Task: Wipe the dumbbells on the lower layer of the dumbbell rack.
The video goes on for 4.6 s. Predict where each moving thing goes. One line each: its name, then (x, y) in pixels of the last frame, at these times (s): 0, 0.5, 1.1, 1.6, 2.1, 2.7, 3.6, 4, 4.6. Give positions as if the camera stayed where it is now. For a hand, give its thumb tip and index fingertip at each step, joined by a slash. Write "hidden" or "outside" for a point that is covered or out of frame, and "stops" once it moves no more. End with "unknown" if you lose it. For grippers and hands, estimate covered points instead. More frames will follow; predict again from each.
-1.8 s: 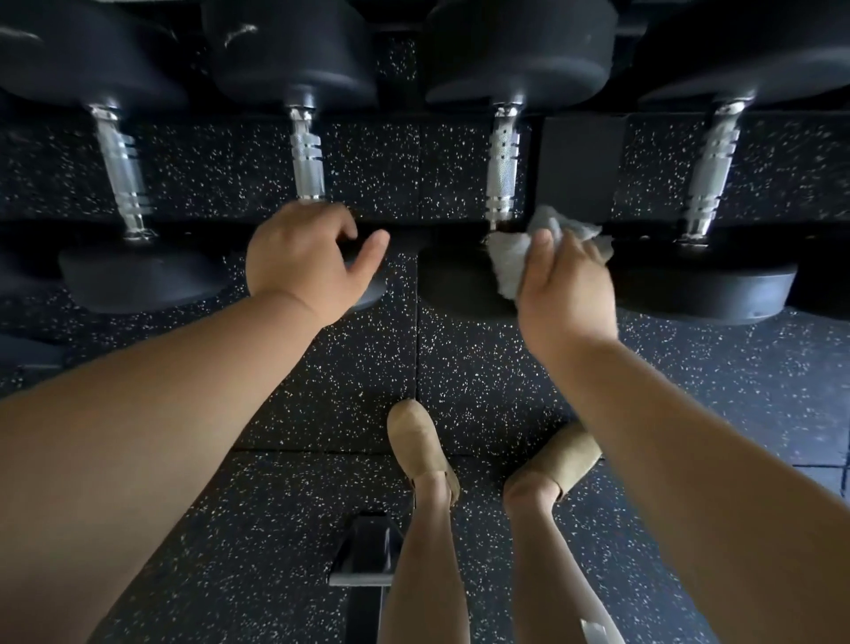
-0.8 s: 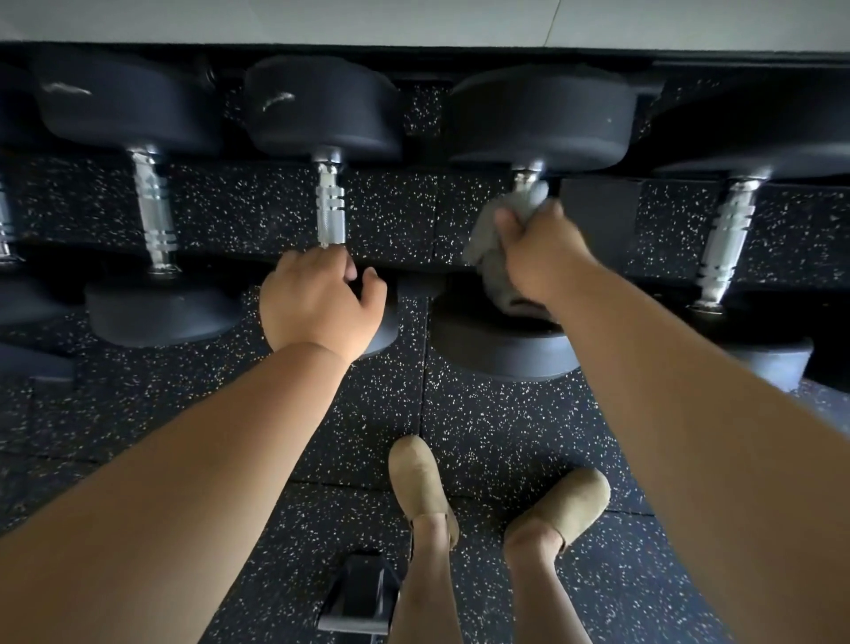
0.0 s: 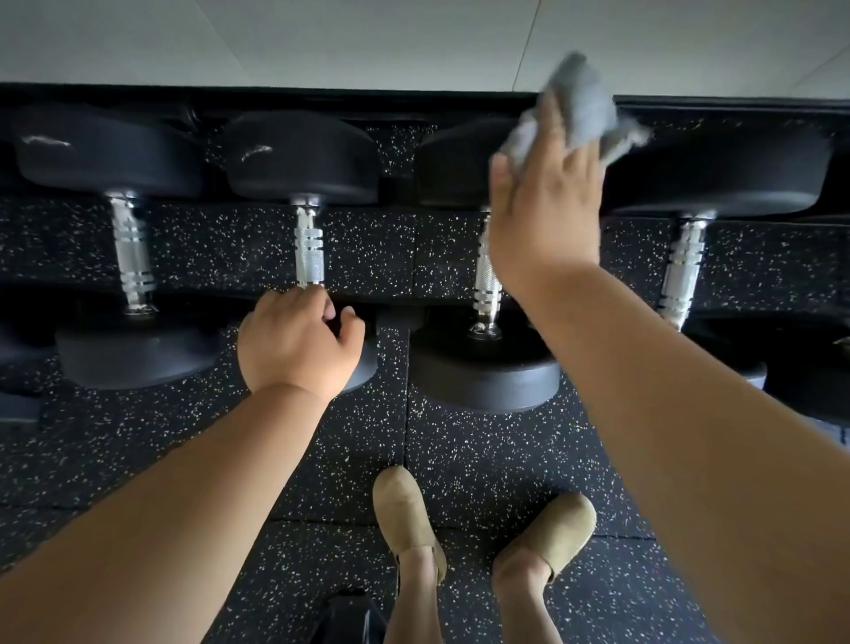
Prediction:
light gray cleaning cloth: (574, 117) (507, 151) (498, 150) (487, 155) (318, 331) (293, 330) (306, 351) (287, 348) (286, 336)
left hand: (343, 308)/(324, 321) (345, 309)/(326, 322) (343, 308)/(326, 321) (349, 307)/(330, 322) (186, 283)/(186, 296) (160, 294)/(148, 302) (155, 291)/(145, 304) (154, 296)/(147, 309) (154, 298)/(145, 310)
right hand: (506, 149)/(554, 93) (478, 155)/(531, 105) (446, 195)/(441, 106) (448, 213)/(419, 134) (275, 352)/(311, 337) (213, 354)/(275, 336) (283, 355)/(337, 324) (235, 367)/(267, 320) (269, 334)/(301, 314)

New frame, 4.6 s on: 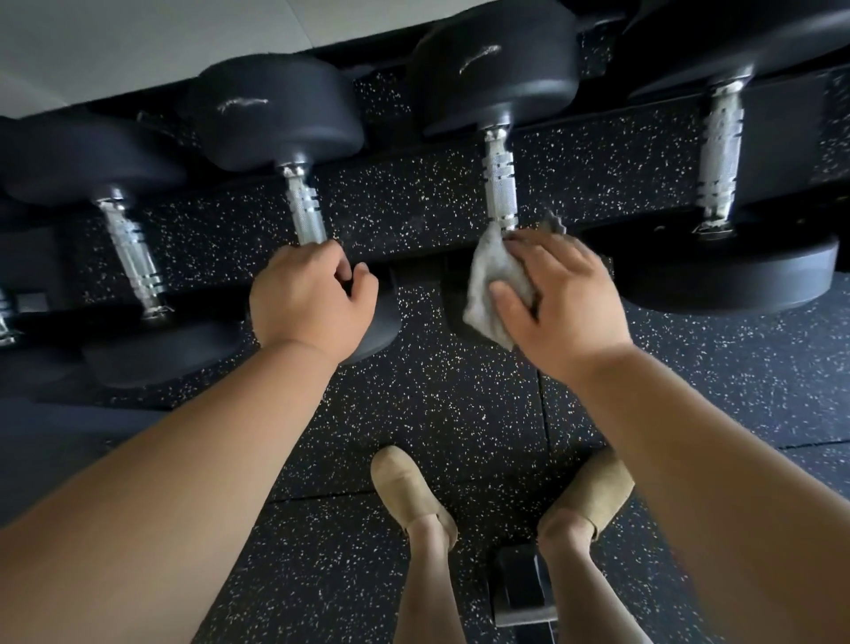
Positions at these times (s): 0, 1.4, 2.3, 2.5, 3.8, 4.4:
light gray cleaning cloth: (505, 276) (493, 158) (482, 55) (476, 57) (517, 78) (371, 285)
left hand: (355, 265)/(341, 281) (358, 266)/(341, 286) (345, 258)/(331, 276) (344, 258)/(331, 276) (344, 261)/(333, 281) (318, 260)/(336, 252)
right hand: (497, 274)/(508, 252) (491, 163)/(507, 171) (412, 94)/(428, 28) (427, 105)/(434, 38) (515, 78)/(552, 68) (367, 298)/(360, 311)

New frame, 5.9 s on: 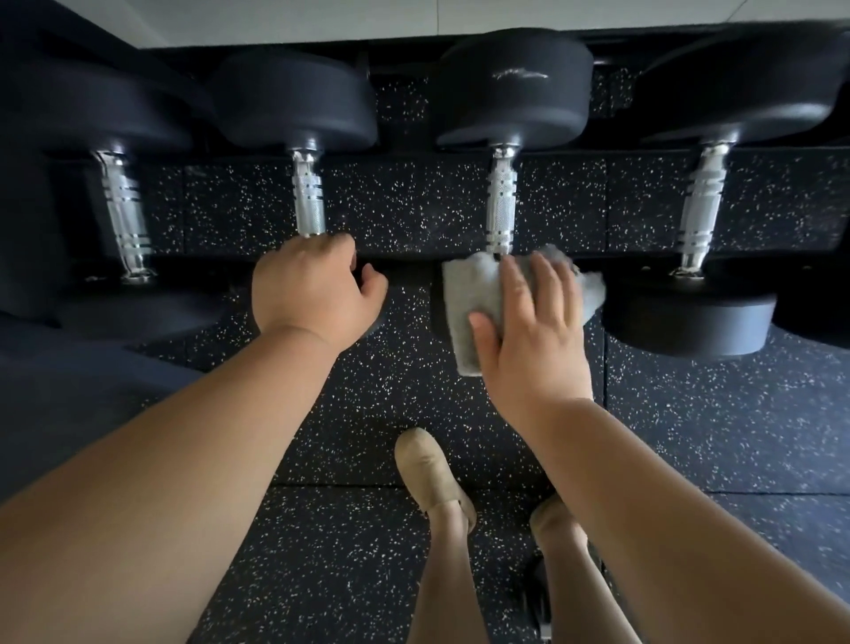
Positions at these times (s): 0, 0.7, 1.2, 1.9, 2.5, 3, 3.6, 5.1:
light gray cleaning cloth: (505, 299) (501, 219) (506, 216) (502, 189) (524, 8) (469, 71) (509, 64) (487, 55)
left hand: (363, 267)/(342, 277) (360, 267)/(343, 278) (365, 269)/(345, 279) (369, 263)/(344, 276) (351, 228)/(331, 262) (355, 233)/(333, 265) (355, 237)/(331, 267) (364, 241)/(339, 265)
right hand: (485, 305)/(517, 258) (492, 251)/(532, 234) (499, 258)/(506, 248) (492, 145)/(496, 190) (497, 46)/(540, 3) (430, 99)/(451, 71) (447, 76)/(477, 32) (488, 11)/(519, 19)

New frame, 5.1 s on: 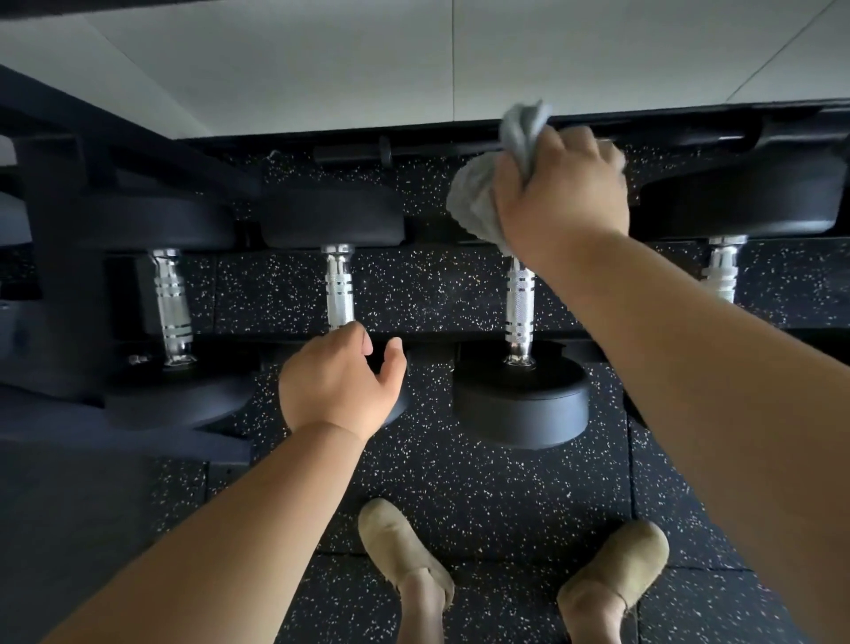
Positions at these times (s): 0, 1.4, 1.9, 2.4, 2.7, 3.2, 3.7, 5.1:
light gray cleaning cloth: (505, 179) (341, 360) (332, 383) (331, 386) (343, 388) (344, 356) (381, 360) (350, 318)
left hand: (391, 338)/(366, 357) (192, 344)/(180, 335) (199, 339)/(188, 353) (191, 341)/(183, 360) (190, 341)/(186, 358) (193, 340)/(183, 359) stops
right hand: (506, 151)/(532, 148) (346, 359)/(349, 366) (334, 383)/(356, 365) (319, 406)/(330, 366) (296, 402)/(317, 373) (352, 345)/(360, 373) (390, 357)/(403, 367) (359, 312)/(372, 336)

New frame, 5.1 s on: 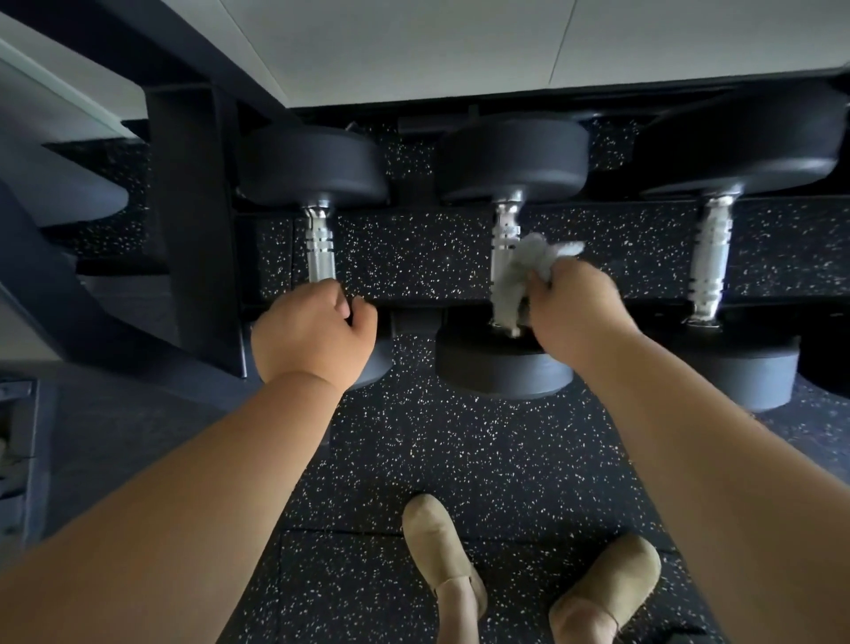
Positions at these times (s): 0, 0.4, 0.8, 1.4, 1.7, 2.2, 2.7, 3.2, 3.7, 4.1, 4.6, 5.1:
light gray cleaning cloth: (523, 274) (499, 149) (506, 149) (514, 127) (540, 118) (537, 144) (522, 156) (322, 317) (289, 339) (316, 306) (368, 284) (329, 264)
left hand: (354, 299)/(341, 324) (350, 301)/(335, 326) (354, 299)/(337, 326) (354, 300)/(336, 329) (354, 300)/(337, 328) (363, 294)/(343, 325) (371, 296)/(350, 323) (259, 297)/(267, 299) (92, 232)/(79, 243) (88, 238)/(63, 234) (120, 266)/(82, 248) (119, 265)/(75, 248)
right hand: (536, 267)/(548, 293) (418, 202)/(420, 158) (529, 102)/(541, 62) (498, 92)/(519, 64) (511, 124)/(524, 110) (399, 171)/(407, 164) (392, 144)/(411, 150) (316, 309)/(333, 333) (241, 374)/(235, 341) (306, 314)/(332, 304) (368, 287)/(373, 319) (328, 296)/(349, 291)

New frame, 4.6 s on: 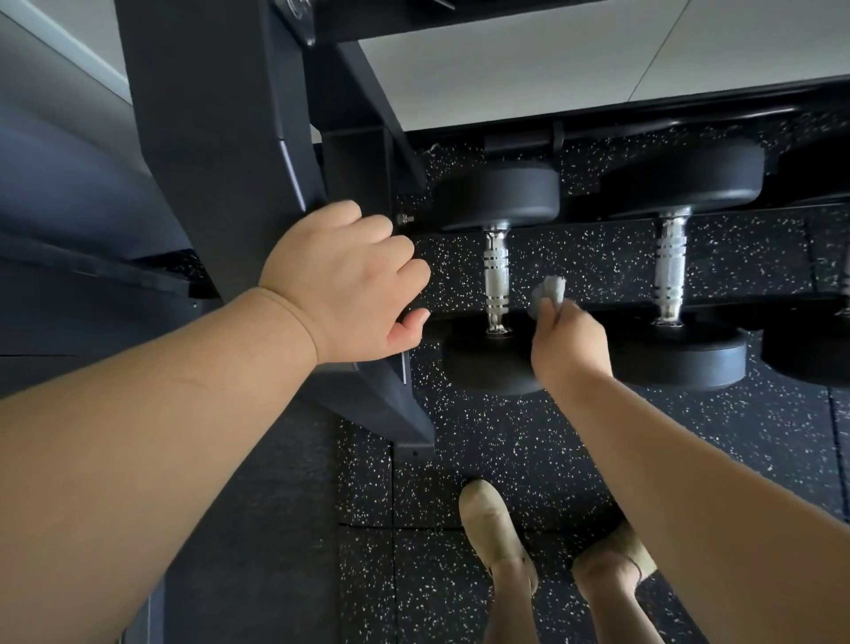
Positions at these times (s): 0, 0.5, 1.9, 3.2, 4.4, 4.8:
light gray cleaning cloth: (549, 295) (498, 279) (503, 185) (506, 173) (481, 178) (537, 178)
right hand: (553, 298)/(550, 325) (504, 307)/(512, 302) (539, 145)/(533, 122) (458, 215)/(514, 154) (476, 235)/(484, 147) (528, 233)/(544, 145)

